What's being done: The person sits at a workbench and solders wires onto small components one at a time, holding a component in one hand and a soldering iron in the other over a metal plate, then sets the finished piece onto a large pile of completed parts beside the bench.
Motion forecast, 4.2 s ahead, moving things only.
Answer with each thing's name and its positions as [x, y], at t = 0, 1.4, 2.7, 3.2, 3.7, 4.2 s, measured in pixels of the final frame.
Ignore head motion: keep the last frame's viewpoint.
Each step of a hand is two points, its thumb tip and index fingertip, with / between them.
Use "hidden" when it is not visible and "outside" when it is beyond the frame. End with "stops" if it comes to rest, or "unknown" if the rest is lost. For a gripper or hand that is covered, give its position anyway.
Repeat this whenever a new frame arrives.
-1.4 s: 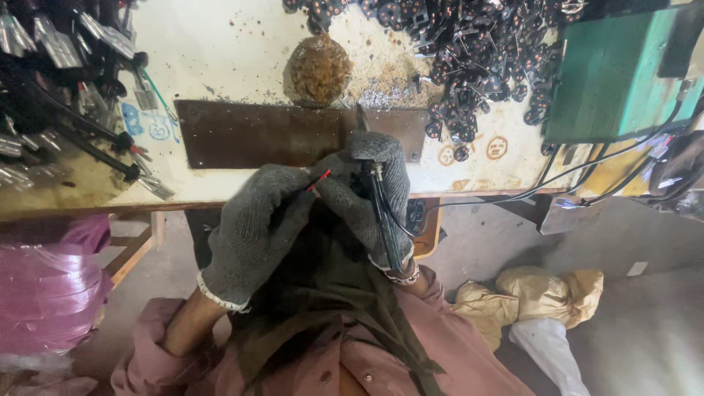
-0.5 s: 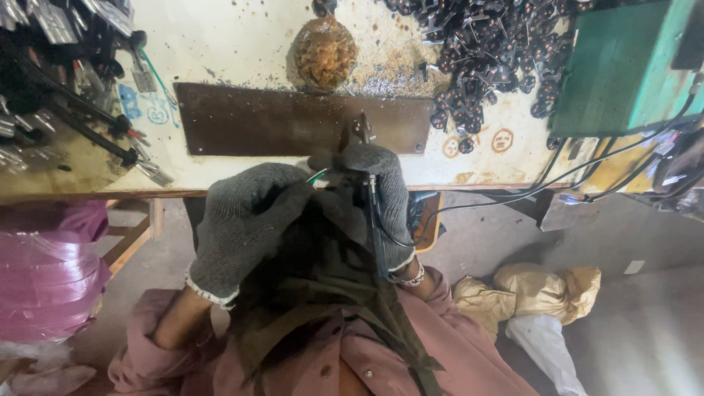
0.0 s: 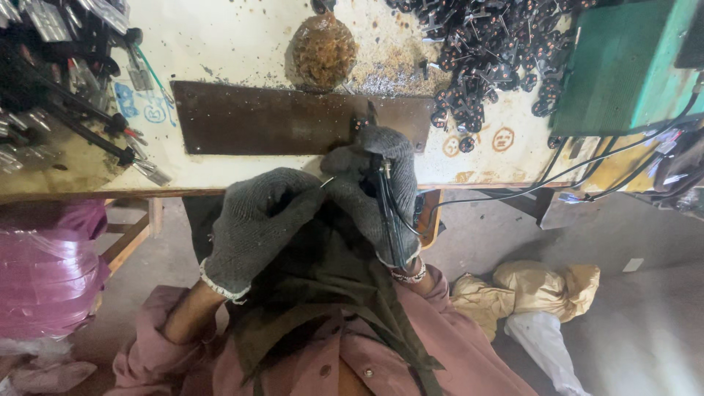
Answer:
blue-handled soldering iron: [384, 185] [407, 174] [369, 168] [372, 197] [369, 196] [363, 197]
black cable with red, green and white wires: [319, 188] [273, 103] [293, 146] [296, 146] [297, 146] [303, 153]
small round black connector: [359, 123] [365, 129] [324, 127] stops
left hand: [315, 198]/[314, 186] [321, 84]/[304, 78] [316, 143]/[311, 135] [316, 152]/[305, 142] [310, 151]/[301, 141] [315, 142]/[315, 133]
right hand: [340, 192]/[364, 158] [373, 148]/[385, 122] [333, 158]/[349, 136] [351, 184]/[360, 175] [347, 183]/[353, 173] [338, 192]/[348, 173]

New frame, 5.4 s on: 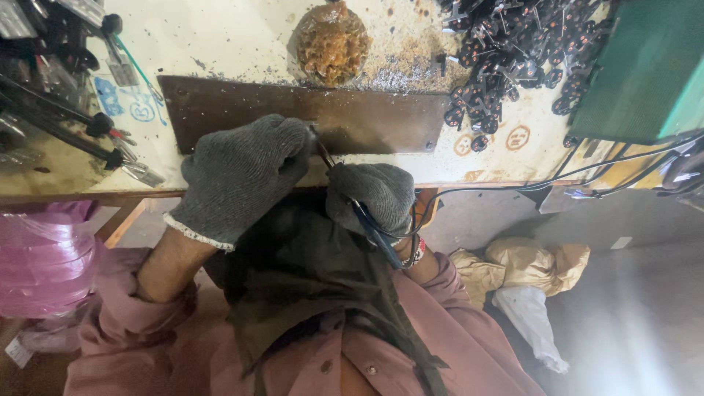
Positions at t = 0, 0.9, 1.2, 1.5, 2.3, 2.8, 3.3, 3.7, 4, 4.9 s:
blue-handled soldering iron: [354, 201] [370, 203] [468, 227] [412, 201] [397, 181] [393, 179] [395, 174] [398, 171] [444, 163] [402, 171]
black cable with red, green and white wires: [288, 162] hidden hidden hidden [322, 158] [317, 155] [323, 152] [337, 155] [313, 140] [341, 155]
small round black connector: hidden [313, 136] [311, 136] [330, 138] [329, 124] [316, 124] [324, 124] [331, 130] [300, 114] [331, 133]
left hand: [304, 157]/[302, 143] [304, 151]/[305, 137] [305, 148]/[302, 148] [327, 151]/[317, 152] [330, 176]/[317, 135] [320, 166]/[316, 158] [324, 168]/[319, 152] [336, 167]/[330, 159] [314, 146]/[309, 142] [337, 167]/[335, 161]
right hand: [331, 188]/[338, 177] [352, 192]/[363, 185] [453, 199]/[444, 168] [385, 189]/[391, 170] [350, 175]/[356, 161] [346, 171]/[353, 156] [349, 151]/[352, 126] [355, 160]/[377, 138] [405, 140]/[431, 126] [361, 161]/[385, 140]

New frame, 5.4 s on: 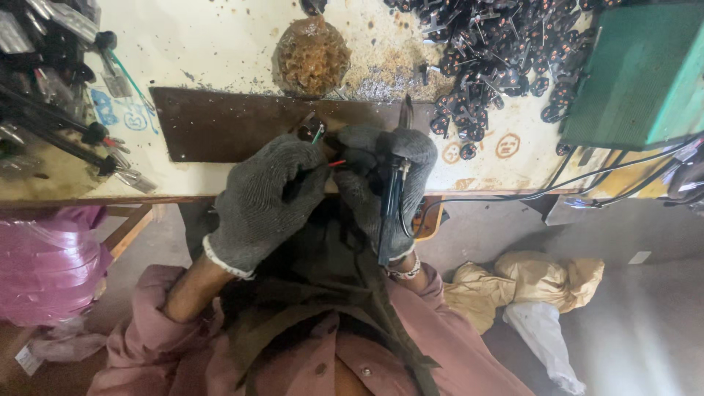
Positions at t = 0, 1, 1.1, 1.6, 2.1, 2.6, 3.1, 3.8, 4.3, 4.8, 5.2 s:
blue-handled soldering iron: [396, 178] [360, 187] [364, 186] [363, 185] [369, 176] [376, 213] [404, 197] [392, 201] [367, 221] [374, 216] [361, 222]
black cable with red, green and white wires: [323, 162] [320, 180] [321, 174] [321, 154] [320, 153] [320, 153] [322, 153] [322, 155] hidden hidden hidden
small round black connector: [312, 129] [316, 153] [317, 150] [323, 146] [331, 155] [327, 151] [327, 150] [327, 153] [330, 152] hidden hidden
left hand: [322, 172]/[314, 159] [306, 191]/[308, 183] [309, 183]/[306, 168] [310, 168]/[308, 156] [317, 157]/[311, 150] [318, 156]/[309, 154] [319, 156]/[310, 151] [318, 160]/[310, 153] [321, 164]/[315, 152] stops
right hand: [353, 170]/[372, 154] [342, 175]/[335, 155] [344, 170]/[342, 153] [340, 168]/[346, 154] [336, 171]/[346, 141] [367, 188]/[364, 177] [370, 190]/[358, 170] [358, 184]/[359, 169] [343, 222]/[356, 201] [359, 209]/[362, 191] [350, 216]/[351, 198]

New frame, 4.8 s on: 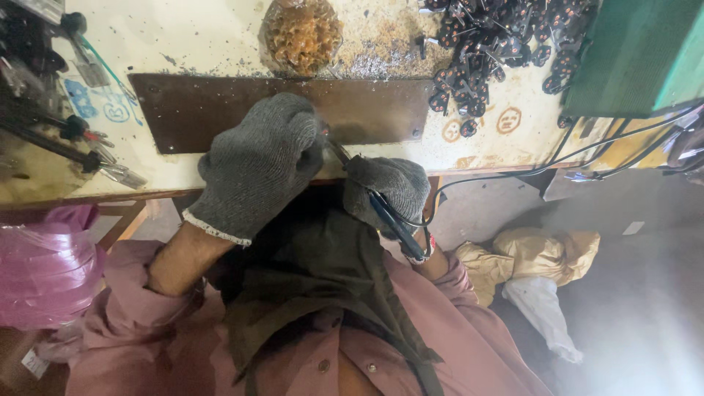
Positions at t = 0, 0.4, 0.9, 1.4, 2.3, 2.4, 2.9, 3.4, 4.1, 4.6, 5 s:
blue-handled soldering iron: [372, 195] [359, 202] [363, 197] [453, 199] [384, 146] [388, 152] [407, 159] [408, 159] [420, 139] [410, 180] [383, 168]
black cable with red, green and white wires: hidden hidden hidden hidden [270, 148] [270, 146] [275, 158] [279, 169] hidden hidden hidden
small round black connector: hidden hidden hidden [315, 130] [292, 122] [292, 122] [326, 131] [311, 139] hidden hidden hidden
black cable with red, green and white wires: hidden hidden hidden hidden hidden hidden hidden hidden hidden [343, 165] [303, 159]
left hand: [318, 139]/[309, 133] [316, 143]/[310, 128] [315, 144]/[308, 134] [308, 133]/[297, 130] [282, 123]/[275, 132] [282, 122]/[277, 127] [316, 137]/[306, 136] [264, 176]/[265, 152] outside [296, 221]/[299, 167] [292, 174]/[291, 165]
right hand: [356, 188]/[358, 170] [347, 196]/[347, 177] [341, 195]/[350, 177] [397, 170]/[415, 160] [350, 128]/[370, 109] [358, 132]/[373, 107] [379, 128]/[391, 115] [356, 126]/[375, 115] [380, 114]/[378, 106] [359, 177]/[361, 129] [363, 160]/[369, 138]

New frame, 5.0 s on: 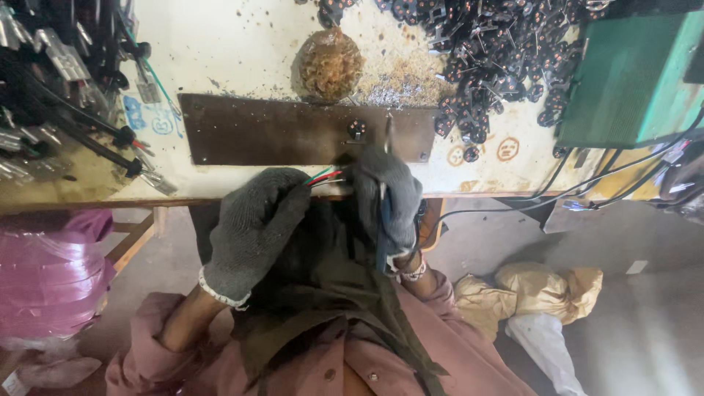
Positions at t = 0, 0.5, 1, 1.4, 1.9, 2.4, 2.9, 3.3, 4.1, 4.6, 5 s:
blue-handled soldering iron: [384, 194] [389, 226] [388, 199] [395, 203] [388, 179] [381, 183] [379, 210] [367, 214] [376, 211] [370, 214] [369, 214]
small round black connector: [356, 129] [356, 129] [356, 129] [356, 129] [354, 135] [327, 147] [327, 147] [328, 145] hidden hidden hidden
black cable with red, green and white wires: [310, 183] [320, 188] [318, 198] [327, 199] [297, 107] [302, 166] [304, 166] [309, 169] [314, 175] [307, 177] [301, 180]
left hand: [299, 196]/[299, 188] [312, 202]/[308, 184] [311, 209]/[314, 192] [323, 211]/[322, 196] [332, 94]/[313, 95] [312, 170]/[307, 162] [318, 165]/[311, 161] [323, 164]/[319, 147] [325, 163]/[317, 158] [325, 170]/[318, 160] [326, 170]/[324, 153]
right hand: [366, 186]/[371, 166] [336, 208]/[341, 201] [343, 210]/[365, 169] [352, 199]/[373, 171] [352, 154]/[370, 129] [337, 175]/[362, 154] [356, 199]/[371, 184] [345, 207]/[355, 193] [354, 191]/[364, 187] [345, 206]/[356, 189] [344, 210]/[354, 189]

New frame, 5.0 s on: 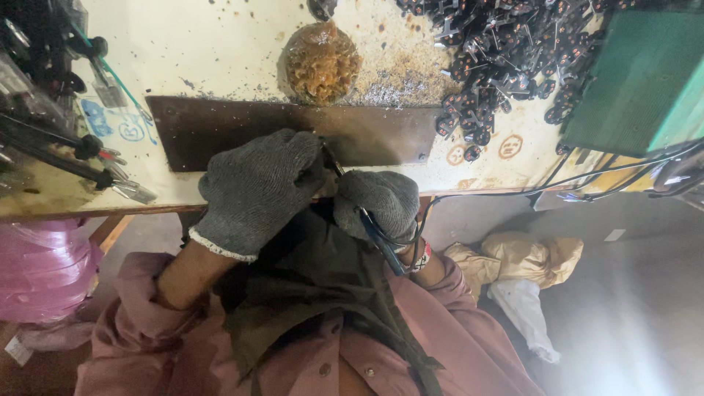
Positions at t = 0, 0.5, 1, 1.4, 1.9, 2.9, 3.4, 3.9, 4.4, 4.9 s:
blue-handled soldering iron: [361, 210] [456, 225] [354, 212] [374, 206] [380, 188] [373, 203] [387, 197] [385, 193] [391, 185] [401, 198]
small round black connector: hidden [299, 156] [312, 145] [315, 145] [326, 144] [307, 155] [295, 154] [306, 164] [306, 154] [311, 127]
black cable with red, green and white wires: [289, 177] [281, 180] [291, 165] [297, 166] [302, 171] [307, 190] [306, 179] [318, 187] [324, 181] [329, 160]
left hand: [316, 166]/[314, 149] [300, 171]/[294, 158] [314, 162]/[296, 155] [313, 147]/[296, 156] [314, 190]/[302, 153] [312, 182]/[309, 171] [301, 188]/[297, 175] [313, 197]/[308, 188] [322, 190]/[320, 179] [320, 161]/[309, 156]
right hand: [336, 205]/[346, 185] [417, 191]/[415, 173] [315, 207]/[322, 183] [324, 200]/[328, 180] [331, 182]/[344, 157] [331, 190]/[334, 172] [345, 180]/[348, 165] [337, 191]/[351, 167] [351, 179]/[369, 159] [365, 170]/[379, 161]

